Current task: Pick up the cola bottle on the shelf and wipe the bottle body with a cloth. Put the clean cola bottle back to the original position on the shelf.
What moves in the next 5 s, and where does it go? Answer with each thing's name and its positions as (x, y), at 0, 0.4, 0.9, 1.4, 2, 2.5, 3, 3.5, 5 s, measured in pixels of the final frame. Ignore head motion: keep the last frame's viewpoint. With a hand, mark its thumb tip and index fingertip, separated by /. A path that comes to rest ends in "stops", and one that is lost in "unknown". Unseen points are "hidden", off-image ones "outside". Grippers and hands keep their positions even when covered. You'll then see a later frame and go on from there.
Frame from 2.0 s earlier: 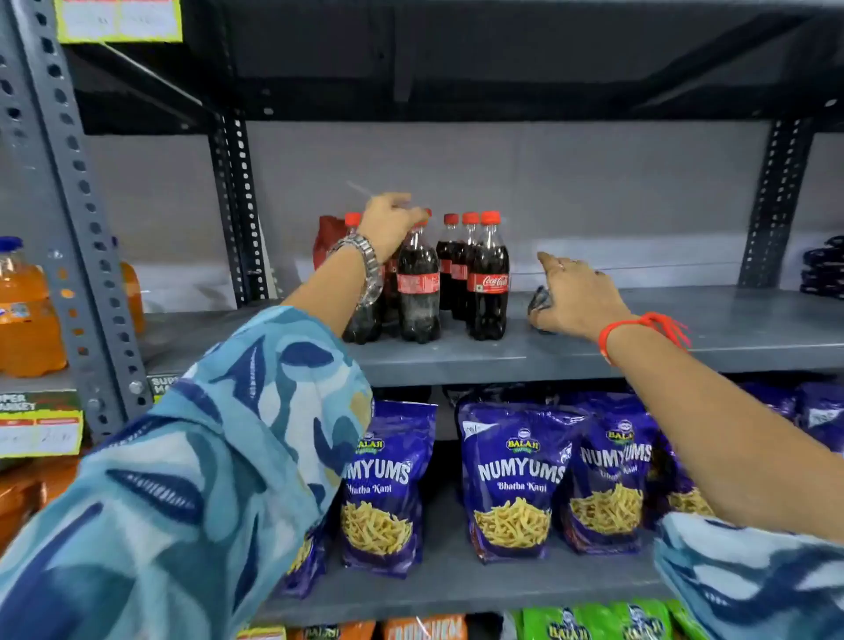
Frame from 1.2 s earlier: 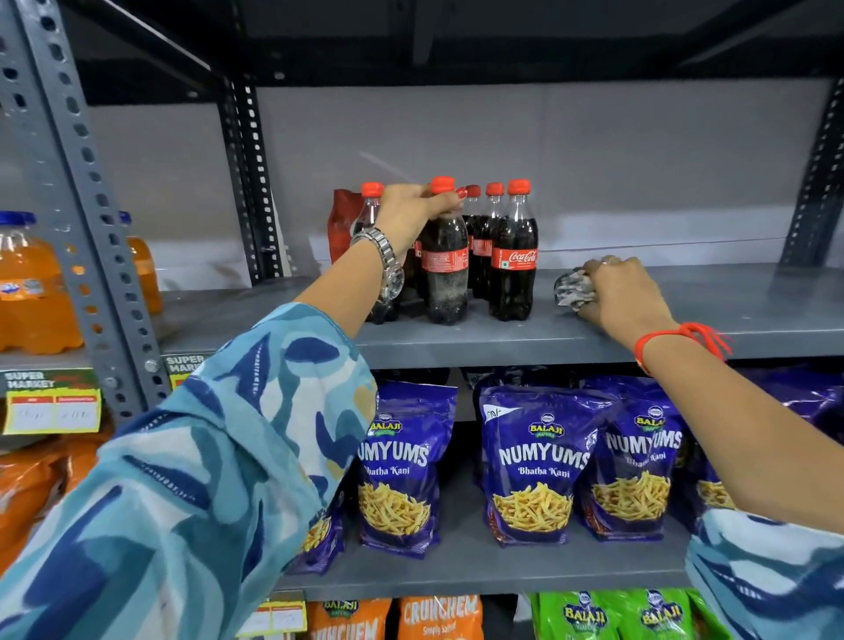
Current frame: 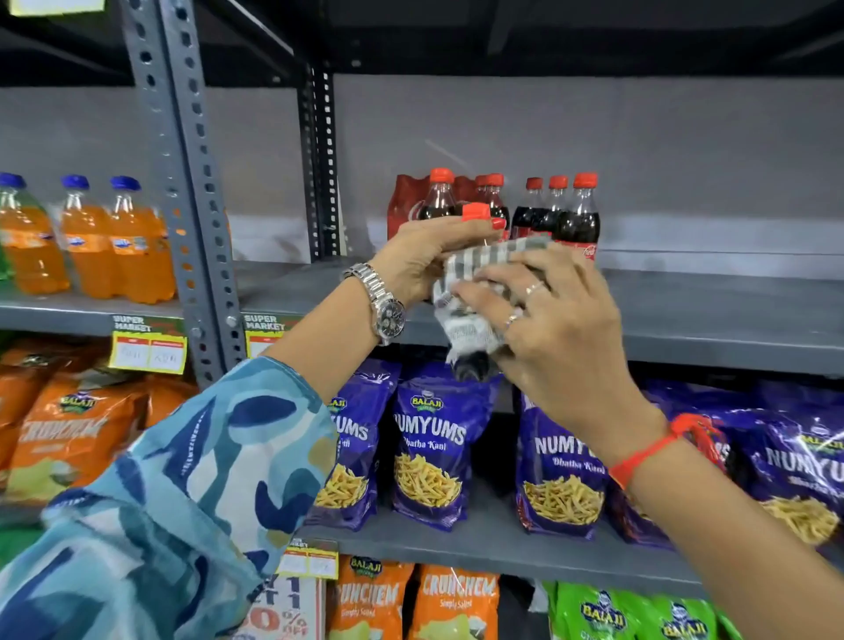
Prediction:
small cola bottle with red cap: (475, 293) (471, 281) (467, 289) (480, 285) (489, 293) (474, 306) (477, 301) (475, 266) (505, 233)
grey and white checked cloth: (475, 297) (477, 324) (544, 295) (514, 328) (469, 367) (490, 447) (470, 431) (492, 414) (507, 374)
left hand: (495, 235)/(494, 236) (493, 239)/(484, 240) (481, 211)/(495, 221) (486, 205)/(522, 222) (497, 213)/(523, 219) (473, 218)/(514, 233) (474, 218)/(517, 231) (480, 188)/(500, 198) (520, 177)/(512, 157)
right hand: (484, 312)/(469, 278) (492, 341)/(465, 309) (533, 306)/(551, 245) (517, 339)/(509, 292) (490, 395)/(453, 370) (522, 455)/(468, 412) (506, 434)/(444, 414) (522, 455)/(469, 414) (545, 389)/(488, 355)

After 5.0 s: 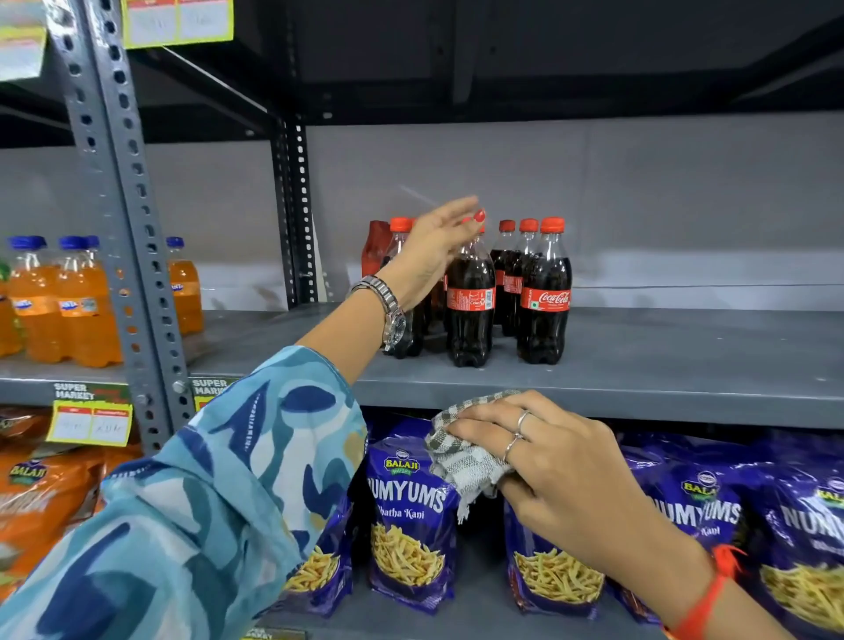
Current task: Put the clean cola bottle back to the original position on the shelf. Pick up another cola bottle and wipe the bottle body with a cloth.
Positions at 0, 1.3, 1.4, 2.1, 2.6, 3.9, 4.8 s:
small cola bottle with red cap: (402, 290) (343, 336) (337, 359) (307, 395) (292, 414) (345, 399) (366, 361)
grey and white checked cloth: (468, 451) (430, 361) (413, 334) (362, 484) (374, 484) (382, 462) (389, 432)
left hand: (482, 228)/(475, 206) (401, 253)/(406, 248) (403, 269)/(409, 260) (380, 294)/(373, 286) (366, 280)/(389, 290) (378, 272)/(419, 286) (379, 249)/(414, 265)
right hand: (511, 470)/(447, 429) (477, 381)/(431, 318) (459, 357)/(411, 295) (376, 499)/(337, 483) (425, 514)/(354, 471) (432, 501)/(367, 444) (425, 452)/(383, 407)

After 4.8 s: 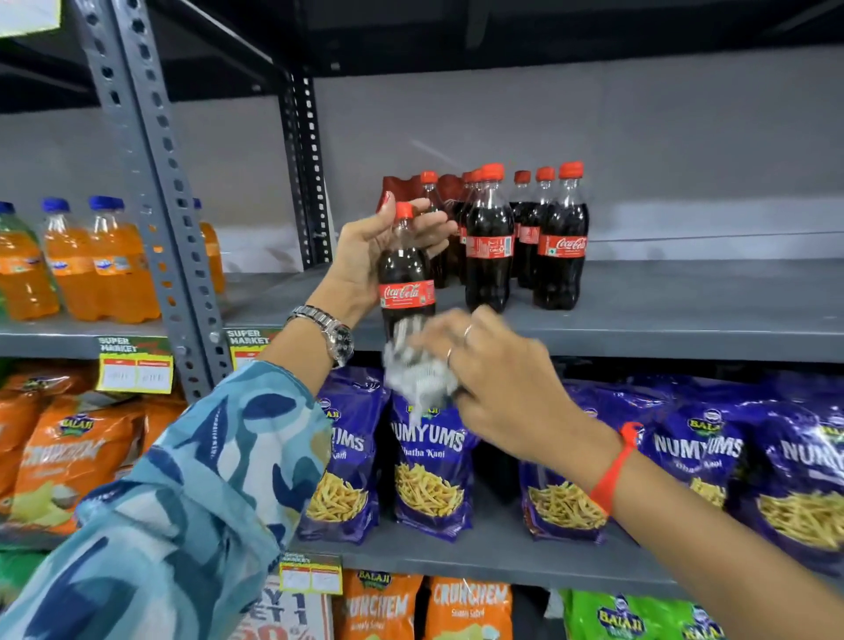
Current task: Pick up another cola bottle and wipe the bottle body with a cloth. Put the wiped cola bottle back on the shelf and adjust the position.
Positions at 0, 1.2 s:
small cola bottle with red cap: (406, 290) (397, 241)
grey and white checked cloth: (419, 367) (438, 338)
left hand: (401, 197)/(436, 212) (397, 157)/(419, 168)
right hand: (454, 383)/(412, 345) (479, 332)/(423, 298)

